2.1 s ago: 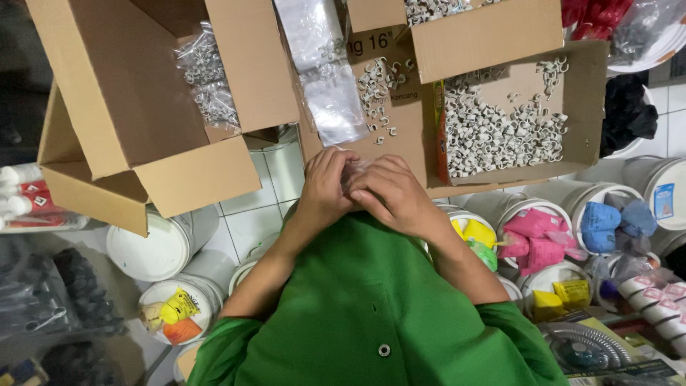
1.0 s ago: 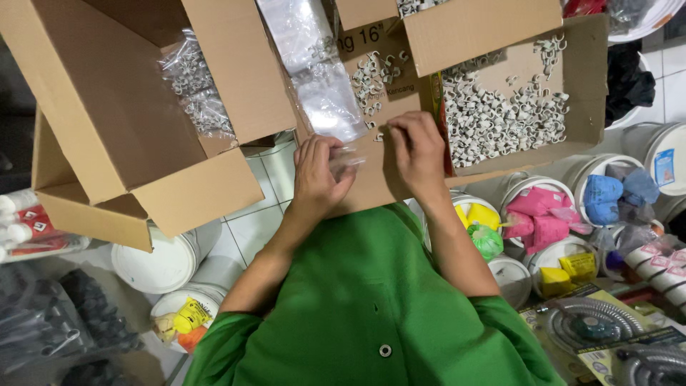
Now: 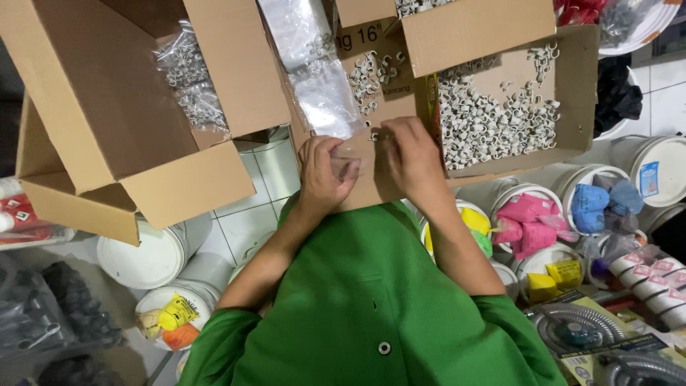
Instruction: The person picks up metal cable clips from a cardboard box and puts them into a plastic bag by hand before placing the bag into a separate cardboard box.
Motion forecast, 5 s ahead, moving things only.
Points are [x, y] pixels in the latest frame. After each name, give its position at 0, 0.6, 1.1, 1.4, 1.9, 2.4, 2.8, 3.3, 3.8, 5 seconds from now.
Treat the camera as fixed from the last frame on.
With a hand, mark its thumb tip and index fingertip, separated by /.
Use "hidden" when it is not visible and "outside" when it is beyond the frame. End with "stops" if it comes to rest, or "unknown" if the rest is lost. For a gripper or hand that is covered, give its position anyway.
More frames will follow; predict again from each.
small white cable clip: [374, 136] [379, 133] [378, 136] [359, 154] hidden hidden hidden hidden hidden hidden
small white cable clip: hidden hidden hidden hidden hidden [371, 119] [373, 139] [351, 157] hidden hidden
right hand: [388, 141]/[386, 121] [378, 140]/[378, 129] [381, 142]/[385, 133] [363, 159]/[364, 147] [384, 120]/[378, 98] [368, 123]/[371, 113] [371, 143]/[375, 134] [358, 166]/[353, 152] [391, 130]/[390, 113] [382, 109]/[388, 94]

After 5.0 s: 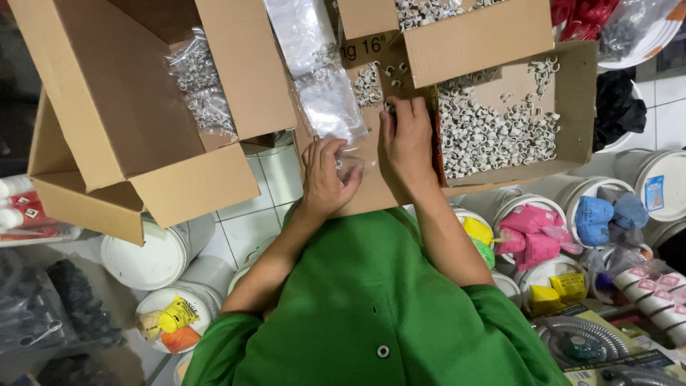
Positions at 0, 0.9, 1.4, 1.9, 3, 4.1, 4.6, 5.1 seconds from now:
small white cable clip: [388, 107] [378, 137] [372, 154] hidden hidden hidden hidden hidden
small white cable clip: hidden hidden hidden hidden [378, 119] [370, 162] hidden hidden
right hand: [386, 114]/[392, 100] [387, 131]/[391, 125] [379, 152]/[377, 146] [392, 127]/[393, 104] [381, 128]/[380, 113] [375, 166]/[370, 154] [395, 130]/[390, 111] [381, 129]/[383, 119]

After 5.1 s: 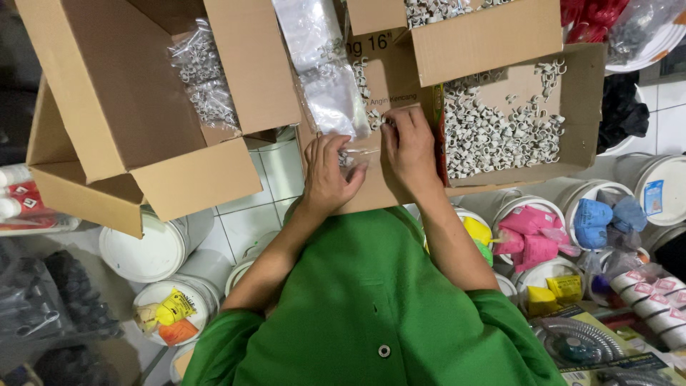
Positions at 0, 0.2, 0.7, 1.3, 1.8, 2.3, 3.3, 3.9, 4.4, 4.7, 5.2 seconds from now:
clear plastic bag: [354, 159] [354, 158] [356, 157] [355, 159] [356, 159] [355, 157] [356, 156] [357, 157] [354, 159] [355, 167] [366, 194]
small white cable clip: [386, 121] [385, 121] [381, 142] hidden hidden hidden hidden hidden hidden hidden hidden
small white cable clip: hidden hidden hidden hidden hidden hidden [379, 123] [377, 150] hidden hidden hidden
left hand: [363, 164]/[347, 136] [363, 164]/[346, 135] [362, 163]/[345, 134] [362, 165]/[346, 135] [363, 166]/[348, 137] [362, 163]/[346, 136] [363, 163]/[346, 134] [363, 163]/[345, 134] [360, 167]/[345, 134] [367, 184]/[342, 147] [351, 184]/[351, 178]
right hand: [386, 125]/[389, 114] [386, 127]/[391, 115] [385, 147]/[390, 135] [399, 127]/[398, 111] [379, 131]/[382, 119] [383, 132]/[389, 121] [382, 137]/[384, 117] [381, 155]/[380, 142] [363, 170]/[371, 156] [372, 168]/[377, 158] [381, 197]/[387, 191]

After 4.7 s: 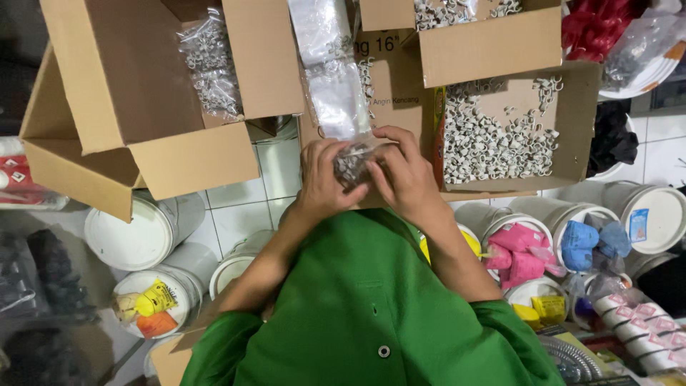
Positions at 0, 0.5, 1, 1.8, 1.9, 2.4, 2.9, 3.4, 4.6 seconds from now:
clear plastic bag: [354, 163] [363, 189] [345, 178] [176, 154] [159, 131] [136, 91] [170, 62] [165, 4] [205, 7]
left hand: [364, 182]/[343, 143] [348, 179]/[349, 174] [327, 178]/[326, 172] [139, 152]/[130, 118] [120, 140]/[102, 104] [124, 104]/[106, 83] [137, 82]/[111, 44] [126, 44]/outside [91, 48]/outside
right hand: [371, 164]/[376, 155] [378, 191]/[385, 185] [368, 173]/[372, 168] [207, 158]/[203, 143] [189, 145]/[186, 130] [171, 106]/[146, 80] [190, 74]/[195, 43] [179, 10]/outside [211, 9]/outside

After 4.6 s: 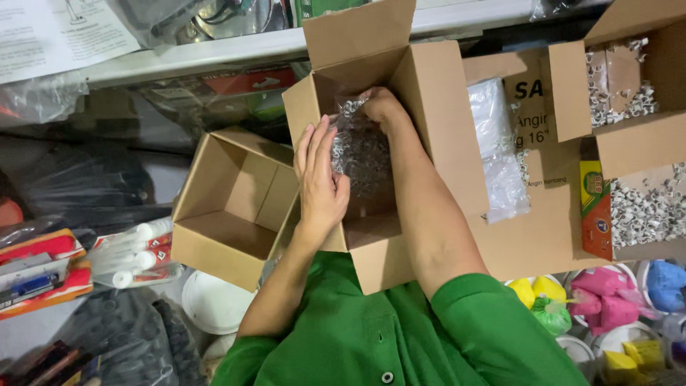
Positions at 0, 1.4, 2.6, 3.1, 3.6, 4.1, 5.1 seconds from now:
clear plastic bag: [353, 109] [362, 131] stops
clear plastic bag: hidden hidden [535, 191] [535, 191] [535, 191] [537, 198] [567, 252]
left hand: [334, 175]/[333, 129] [351, 165]/[351, 123] [525, 245]/[531, 215] [526, 215]/[530, 189] [519, 210]/[522, 200] [516, 215]/[525, 206] [550, 242]/[545, 246]
right hand: [360, 111]/[356, 103] [390, 184]/[390, 164] [541, 241]/[553, 233] [534, 234]/[542, 217] [527, 236]/[536, 214] [535, 234]/[541, 229] [584, 247]/[591, 222]

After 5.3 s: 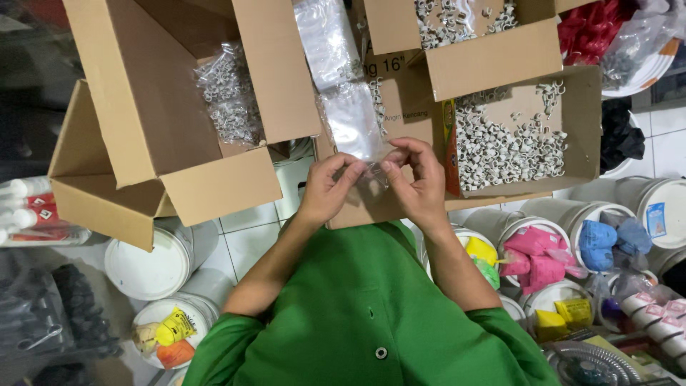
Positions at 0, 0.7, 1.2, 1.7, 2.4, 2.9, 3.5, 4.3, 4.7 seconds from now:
clear plastic bag: [371, 174] [366, 181] [357, 181] [345, 174] [340, 181] [342, 184] [352, 189] [357, 184] [359, 183]
small white cable clip: hidden hidden hidden hidden hidden [394, 154] [399, 148] [387, 158] [379, 166]
left hand: [360, 165]/[363, 169] [353, 179]/[357, 173] [344, 171]/[348, 166] [332, 155]/[338, 154] [328, 163]/[333, 162] [324, 168]/[331, 168] [337, 176]/[342, 173] stops
right hand: [384, 164]/[393, 140] [380, 181]/[380, 174] [378, 161]/[383, 161] [380, 116]/[378, 79] [400, 159]/[395, 124] [390, 162]/[396, 146] [401, 154]/[403, 149] [392, 161]/[394, 156] [386, 163]/[387, 157]

